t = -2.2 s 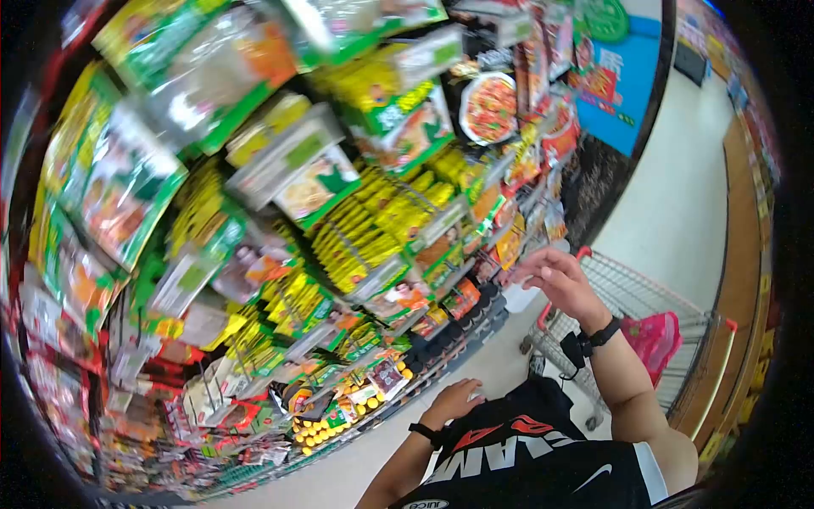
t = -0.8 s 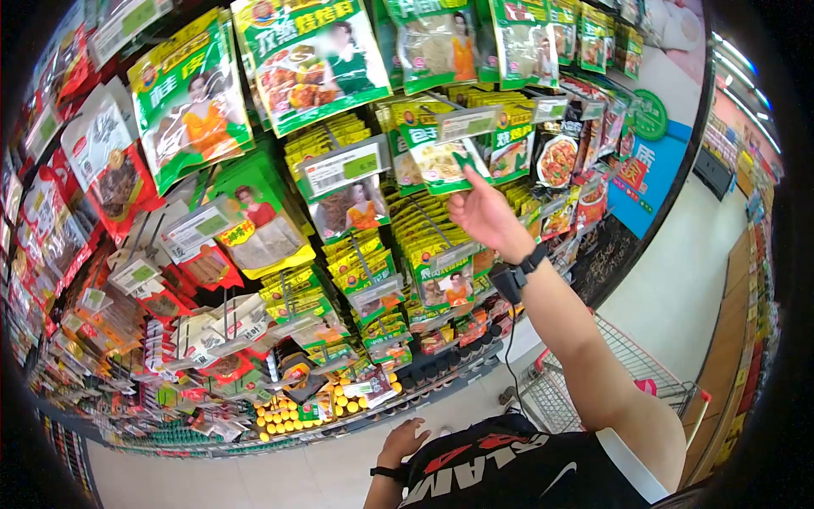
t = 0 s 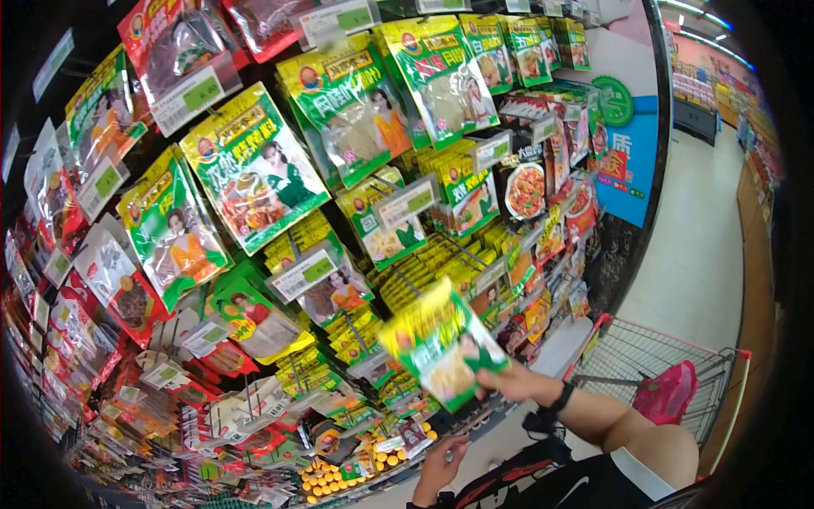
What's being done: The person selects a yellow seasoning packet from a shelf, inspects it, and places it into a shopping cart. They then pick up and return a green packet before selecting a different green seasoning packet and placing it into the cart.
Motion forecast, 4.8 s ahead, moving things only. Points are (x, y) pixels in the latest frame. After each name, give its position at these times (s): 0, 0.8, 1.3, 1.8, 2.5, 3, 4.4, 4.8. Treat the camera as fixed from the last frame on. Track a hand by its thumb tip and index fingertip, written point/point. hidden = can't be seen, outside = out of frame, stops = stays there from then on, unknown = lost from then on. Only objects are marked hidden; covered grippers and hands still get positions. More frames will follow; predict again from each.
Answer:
green and yellow seasoning packet: (441, 346) (479, 399) (464, 416) (424, 409) (483, 393) (521, 366) (597, 362) (599, 352)
left hand: (465, 449)/(462, 438) (489, 432)/(470, 414) (467, 442)/(456, 432) (444, 440)/(439, 434) (477, 423)/(467, 418) (518, 397)/(517, 390) (596, 370)/(595, 366) (595, 378)/(593, 374)
right hand: (477, 375)/(464, 368) (483, 440)/(476, 402) (471, 427)/(458, 416) (462, 424)/(463, 390) (494, 402)/(493, 389) (542, 370)/(551, 354) (604, 365)/(604, 355) (604, 355)/(609, 346)

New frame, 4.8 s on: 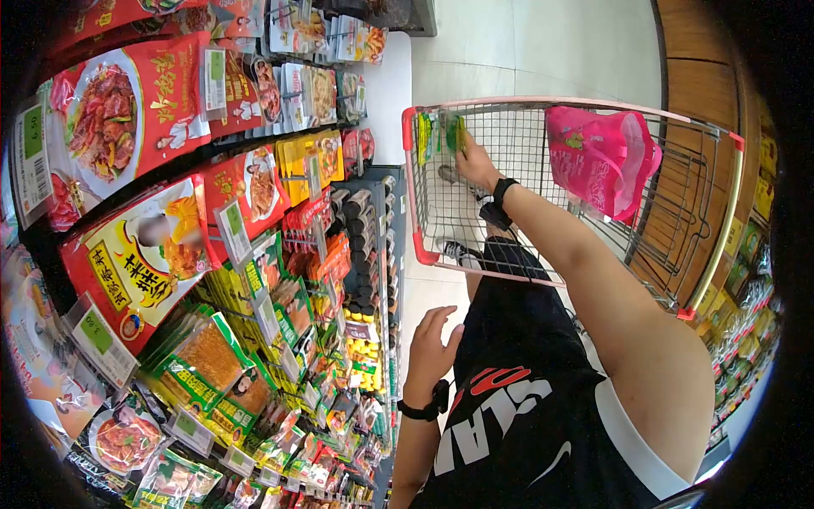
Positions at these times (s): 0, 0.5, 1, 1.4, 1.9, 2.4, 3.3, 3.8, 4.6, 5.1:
green and yellow seasoning packet: (448, 134) (430, 138) (429, 130) stops
green and yellow seasoning packet: (187, 482) (187, 482) (187, 482) (187, 482) (187, 482) (187, 482) outside outside (366, 466) (361, 465)
left hand: (459, 326)/(453, 309) (465, 329)/(458, 313) (465, 360)/(460, 343) (446, 397)/(439, 382) (424, 417)/(413, 406) (417, 426)/(406, 417) (420, 424)/(409, 412) (418, 425)/(407, 414) (406, 452)/(356, 434) (384, 449)/(384, 439)
right hand: (460, 153)/(458, 126) (438, 167)/(439, 139) (475, 190)/(476, 190) (446, 320)/(467, 324) outside (226, 500)/(229, 494) outside outside (408, 463)/(399, 461) (412, 463)/(382, 460)

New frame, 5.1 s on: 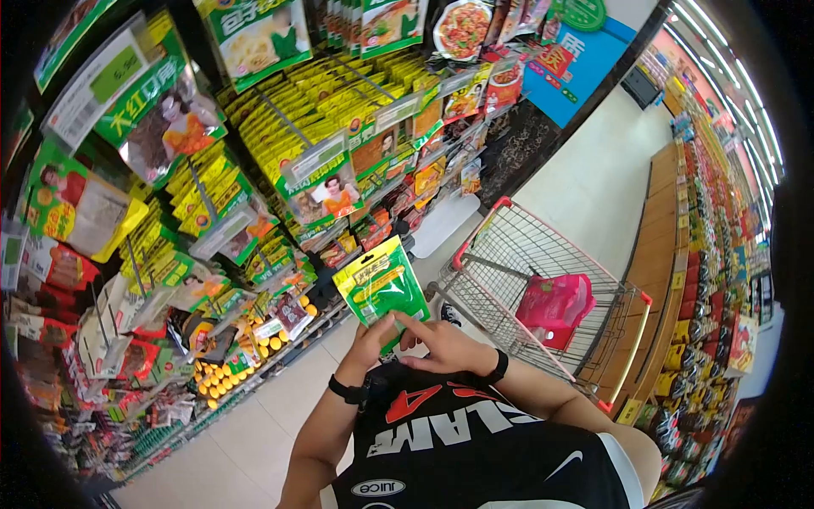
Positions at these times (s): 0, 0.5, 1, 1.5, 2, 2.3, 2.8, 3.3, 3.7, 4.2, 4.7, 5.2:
green and yellow seasoning packet: (383, 291) (377, 291) (381, 291) (401, 278) (465, 258) (492, 265) (507, 244) (489, 230) stops
left hand: (392, 317)/(402, 306) (379, 307)/(386, 294) (383, 304)/(390, 292) (401, 294)/(401, 282) (466, 280)/(464, 270) (491, 250)/(477, 233) (510, 240)/(511, 230) (499, 238)/(494, 233) (500, 235)/(495, 230) (501, 236)/(502, 226) (506, 249)/(502, 240) (479, 272)/(468, 275)
right hand: (408, 361)/(398, 315) (432, 304)/(436, 292) (424, 311)/(431, 311) (442, 294)/(448, 298) (502, 267)/(495, 260) (520, 278)/(516, 282) (540, 269)/(530, 268) (528, 283)/(523, 285) (524, 288)/(519, 290) (524, 288)/(519, 289) (527, 285)/(523, 286) (532, 263)/(529, 266)

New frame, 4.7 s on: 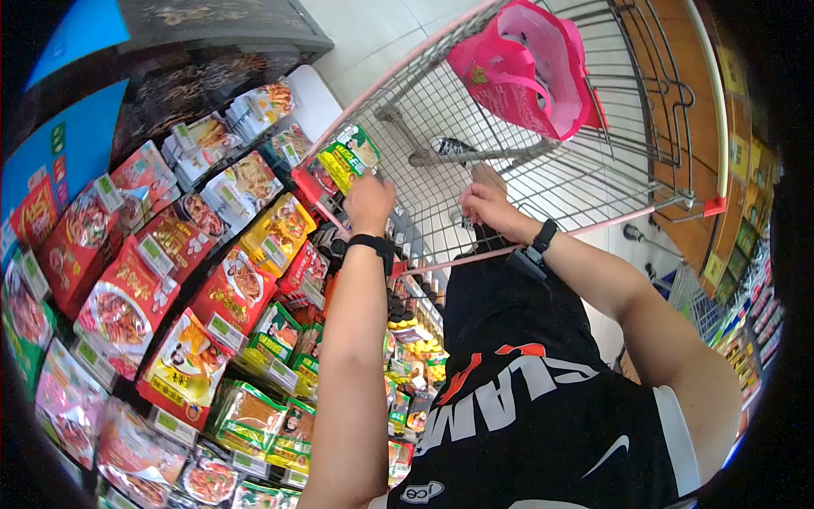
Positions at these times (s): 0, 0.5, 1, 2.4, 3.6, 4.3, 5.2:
green and yellow seasoning packet: outside outside outside outside (415, 479) (432, 457) (436, 441)
left hand: (387, 184)/(370, 177) (413, 296)/(413, 304) (460, 360)/(469, 355) (480, 354)/(486, 348) (446, 423)/(453, 421) (479, 471)/(473, 464) (524, 432)/(513, 423)
right hand: (463, 199)/(462, 204) (428, 237)/(431, 242) outside/(345, 506) outside (421, 470)/(421, 464) (436, 448)/(431, 443) (438, 434)/(430, 426)

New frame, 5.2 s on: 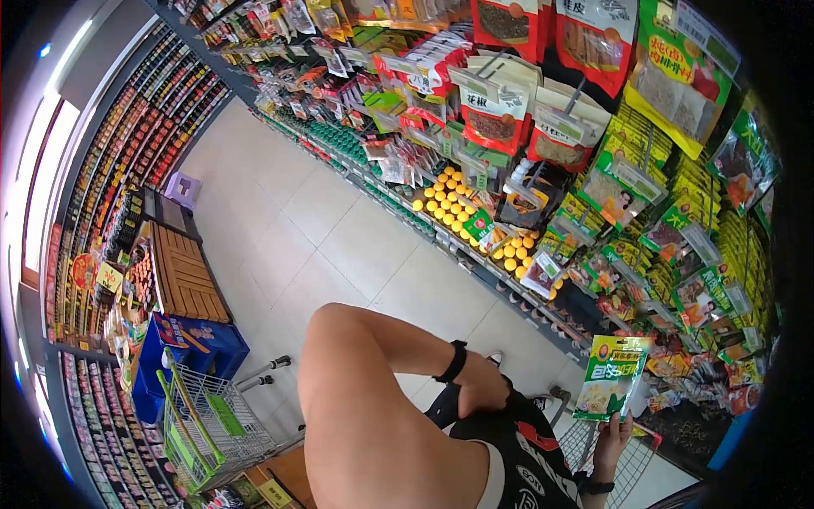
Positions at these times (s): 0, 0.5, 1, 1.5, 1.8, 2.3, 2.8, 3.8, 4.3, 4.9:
green and yellow seasoning packet: (610, 378) (599, 378) (591, 381) (606, 398) (626, 411) (657, 460) (669, 469) (658, 467) (664, 472) (632, 478)
left hand: (463, 415)/(480, 401) (447, 421)/(470, 409) (450, 418)/(469, 409) (466, 427)/(483, 419) (484, 440)/(497, 428) (538, 459)/(548, 446) (657, 486)/(665, 475) (647, 452)/(650, 444) (640, 470)/(649, 464) (639, 464)/(640, 459)
right hand: (618, 412)/(620, 402) (609, 414)/(609, 405) (602, 417)/(598, 412) (608, 435)/(611, 426) (623, 448)/(625, 439) (643, 487)/(644, 480) (646, 490)/(650, 481) (642, 474)/(643, 466) (648, 469)/(652, 464) (624, 481)/(626, 479)

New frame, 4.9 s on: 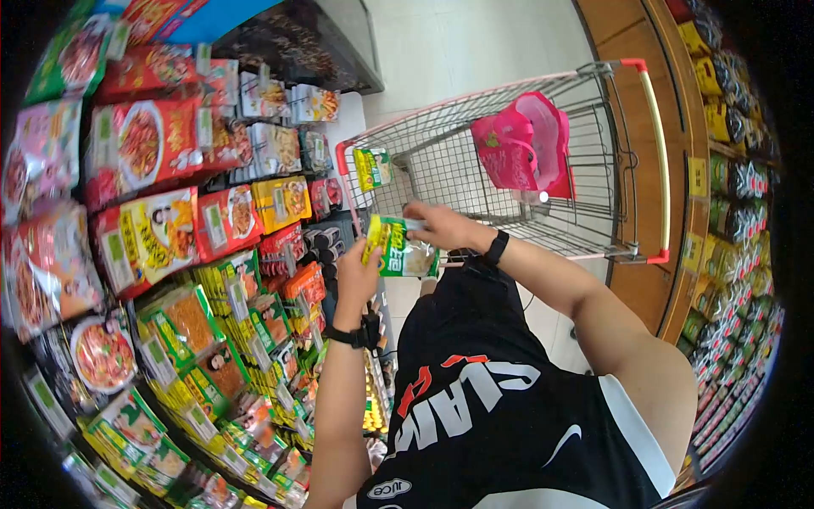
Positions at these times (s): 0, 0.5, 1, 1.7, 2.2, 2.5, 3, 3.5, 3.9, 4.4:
green and yellow seasoning packet: (402, 247) (391, 184) (383, 157) (390, 151) (373, 163) (374, 163) (367, 167) (367, 167) hidden hidden
left hand: (381, 249)/(374, 250) (388, 187)/(381, 187) (384, 166)/(376, 169) (397, 167)/(391, 154) (382, 183)/(392, 168) (386, 178)/(392, 170) (442, 228)/(440, 213) (400, 356)/(395, 351) (439, 385)/(435, 383) (446, 383)/(449, 377)
right hand: (416, 235)/(412, 217) (477, 223)/(480, 216) (452, 251)/(456, 247) (453, 246)/(456, 245) (453, 240)/(456, 241) (452, 243)/(455, 241) (447, 249)/(450, 244) (358, 262)/(353, 255) (234, 484)/(227, 478) (176, 472)/(173, 446)

